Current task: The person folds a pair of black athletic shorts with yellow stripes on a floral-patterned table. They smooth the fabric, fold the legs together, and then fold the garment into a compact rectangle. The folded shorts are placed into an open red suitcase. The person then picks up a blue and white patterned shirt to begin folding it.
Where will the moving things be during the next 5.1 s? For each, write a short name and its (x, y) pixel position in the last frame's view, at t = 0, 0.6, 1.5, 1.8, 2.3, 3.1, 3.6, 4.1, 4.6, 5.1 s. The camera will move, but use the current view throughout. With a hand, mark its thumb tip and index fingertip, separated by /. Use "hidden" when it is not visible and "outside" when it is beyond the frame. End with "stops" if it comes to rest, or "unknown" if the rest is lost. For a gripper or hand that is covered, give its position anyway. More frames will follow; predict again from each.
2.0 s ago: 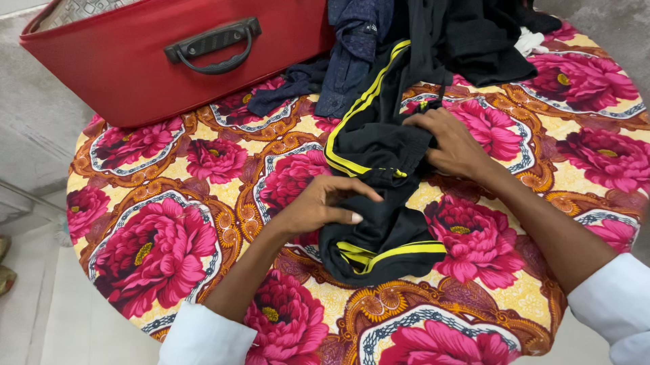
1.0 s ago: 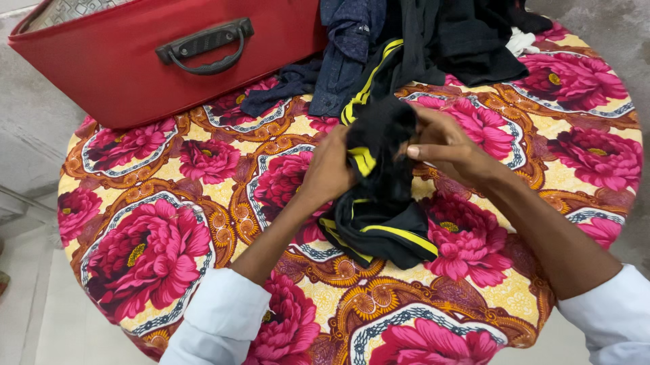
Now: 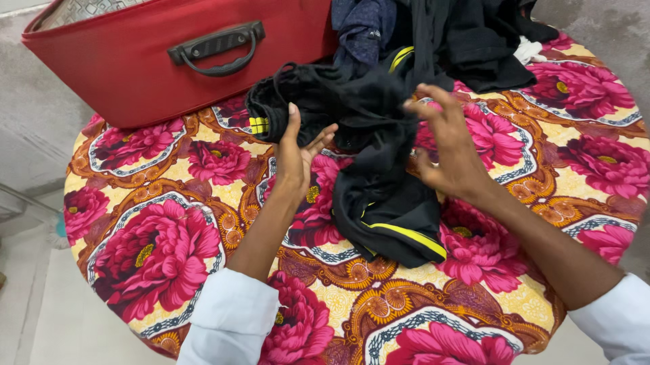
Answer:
black athletic pants with yellow stripes: (371, 127) (360, 134) (377, 123) (378, 120) (378, 126) (376, 149) (411, 174) (403, 168) (373, 151) (356, 181)
left hand: (291, 108)/(302, 108) (277, 118)/(294, 125) (284, 119)/(301, 126) (278, 122)/(289, 128) (300, 142)/(276, 130) (316, 152)/(306, 119) (359, 208)/(387, 193) (325, 166)/(319, 148) (221, 137)/(224, 128) (239, 140)/(201, 123)
right hand: (419, 152)/(409, 103) (409, 190)/(384, 175) (442, 191)/(423, 178) (519, 123)/(530, 123) (419, 157)/(412, 145) (394, 172)/(394, 131) (409, 173)/(405, 122) (428, 147)/(442, 122) (369, 240)/(344, 213) (366, 259)/(360, 232)

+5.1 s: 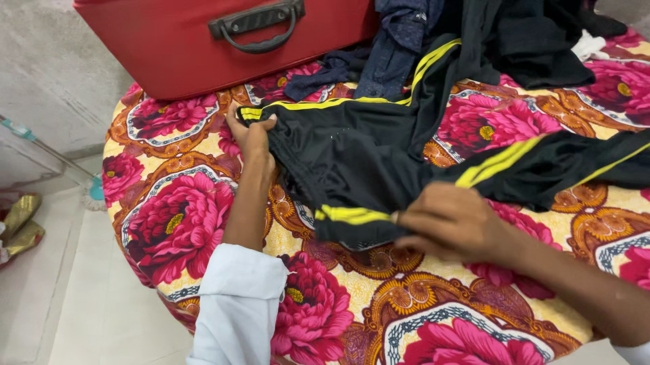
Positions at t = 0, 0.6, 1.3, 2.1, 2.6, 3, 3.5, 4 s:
black athletic pants with yellow stripes: (391, 167) (392, 164) (392, 167) (398, 169) (405, 161) (401, 159) (397, 159) (390, 170)
left hand: (273, 119)/(237, 100) (270, 126)/(251, 97) (294, 156)/(278, 136) (357, 181)/(345, 178) (379, 110)/(380, 85) (372, 114)/(373, 69) (343, 233)/(333, 198) (299, 262)/(293, 245)
right hand: (400, 246)/(398, 218) (409, 212)/(400, 192) (399, 248)/(391, 233) (428, 179)/(429, 153) (429, 195)/(428, 186) (422, 194)/(418, 180) (396, 257)/(381, 226) (391, 251)/(378, 228)

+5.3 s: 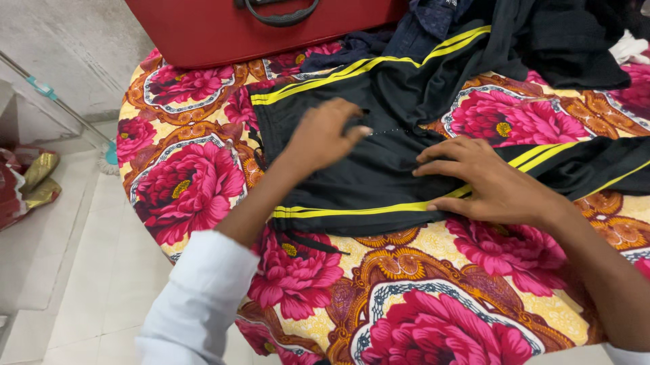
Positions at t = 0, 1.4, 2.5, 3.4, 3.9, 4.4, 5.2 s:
black athletic pants with yellow stripes: (401, 152) (401, 162) (421, 180) (407, 154) (430, 155) (416, 162) (418, 173)
left hand: (367, 136)/(358, 116) (556, 185)/(560, 149) (477, 145)/(486, 124) (495, 164)/(527, 130) (607, 117)/(622, 96) (626, 164)/outside outside
right hand: (434, 209)/(419, 176) (646, 259)/(640, 188) (527, 192)/(587, 99) (563, 175)/(619, 110) (642, 169)/outside outside outside

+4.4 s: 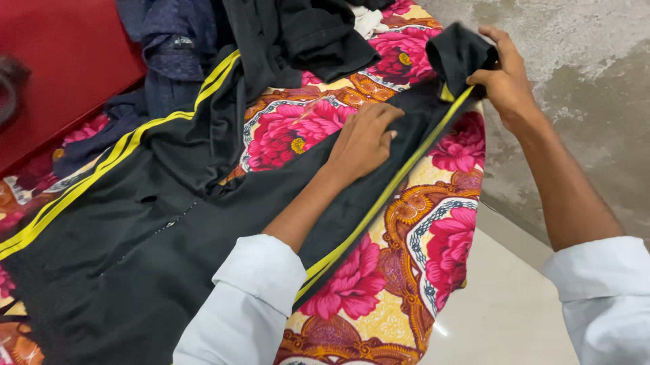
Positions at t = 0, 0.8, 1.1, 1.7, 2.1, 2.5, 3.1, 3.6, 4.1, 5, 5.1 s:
black athletic pants with yellow stripes: (239, 208) (252, 211) (256, 208) (251, 196) (235, 223) (249, 210) (225, 198) (195, 223) (212, 260) (274, 215) (274, 211)
left hand: (392, 136)/(399, 115) (463, 125)/(466, 82) (471, 137)/(464, 105) (374, 158)/(363, 125) (212, 215)/(194, 178) (64, 214)/(50, 191) outside outside outside (84, 244)/(81, 237) (92, 242)/(86, 239)
right hand: (470, 81)/(480, 30) (543, 32)/(531, 36) (537, 58)/(550, 63) (365, 124)/(360, 107) (241, 182)/(230, 173) (183, 116)/(167, 108) (144, 80)/(144, 74) (214, 98)/(209, 88) (318, 239)/(293, 227) (234, 168)/(228, 159) (232, 163)/(225, 155)

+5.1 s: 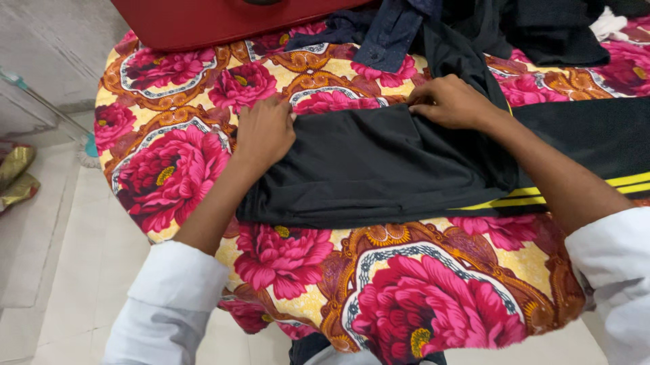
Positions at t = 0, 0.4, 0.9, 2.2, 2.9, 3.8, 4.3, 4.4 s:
black athletic pants with yellow stripes: (432, 162) (430, 164) (433, 168) (423, 165) (431, 149) (459, 172) (446, 154) (442, 153)
left hand: (292, 116)/(287, 113) (294, 123)/(287, 121) (294, 126)/(287, 123) (284, 118)/(279, 119) (351, 172)/(347, 133) (494, 107)/(482, 72) (615, 126)/(631, 116) (627, 126)/(636, 130)
right hand: (416, 106)/(411, 97) (419, 99)/(416, 94) (428, 121)/(440, 122) (432, 101)/(420, 94) (400, 189)/(385, 157) (617, 184)/(604, 163) (601, 155)/outside (602, 160)/outside

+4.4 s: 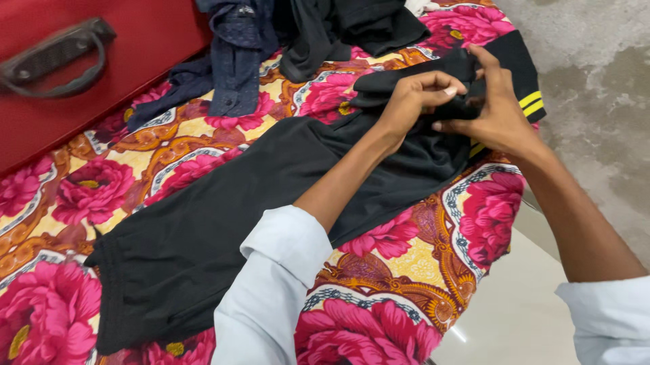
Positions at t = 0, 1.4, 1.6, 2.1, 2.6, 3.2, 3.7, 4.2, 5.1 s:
black athletic pants with yellow stripes: (320, 167) (425, 152) (424, 156) (374, 166) (346, 178) (328, 161) (333, 192) (333, 188) (343, 150)
left hand: (450, 92)/(458, 92) (533, 36)/(548, 3) (523, 19)/outside (459, 72)/(466, 53) (409, 88)/(416, 77) (419, 151)/(420, 118) (361, 154)/(358, 122) (365, 145)/(357, 113) (475, 74)/(468, 58)
right hand: (444, 127)/(478, 53) (640, 9)/(634, 7) (635, 35)/outside (554, 65)/(572, 39) (514, 34)/(512, 33) (449, 140)/(435, 109) (432, 199)/(419, 181) (463, 176)/(453, 167) (551, 100)/(532, 111)

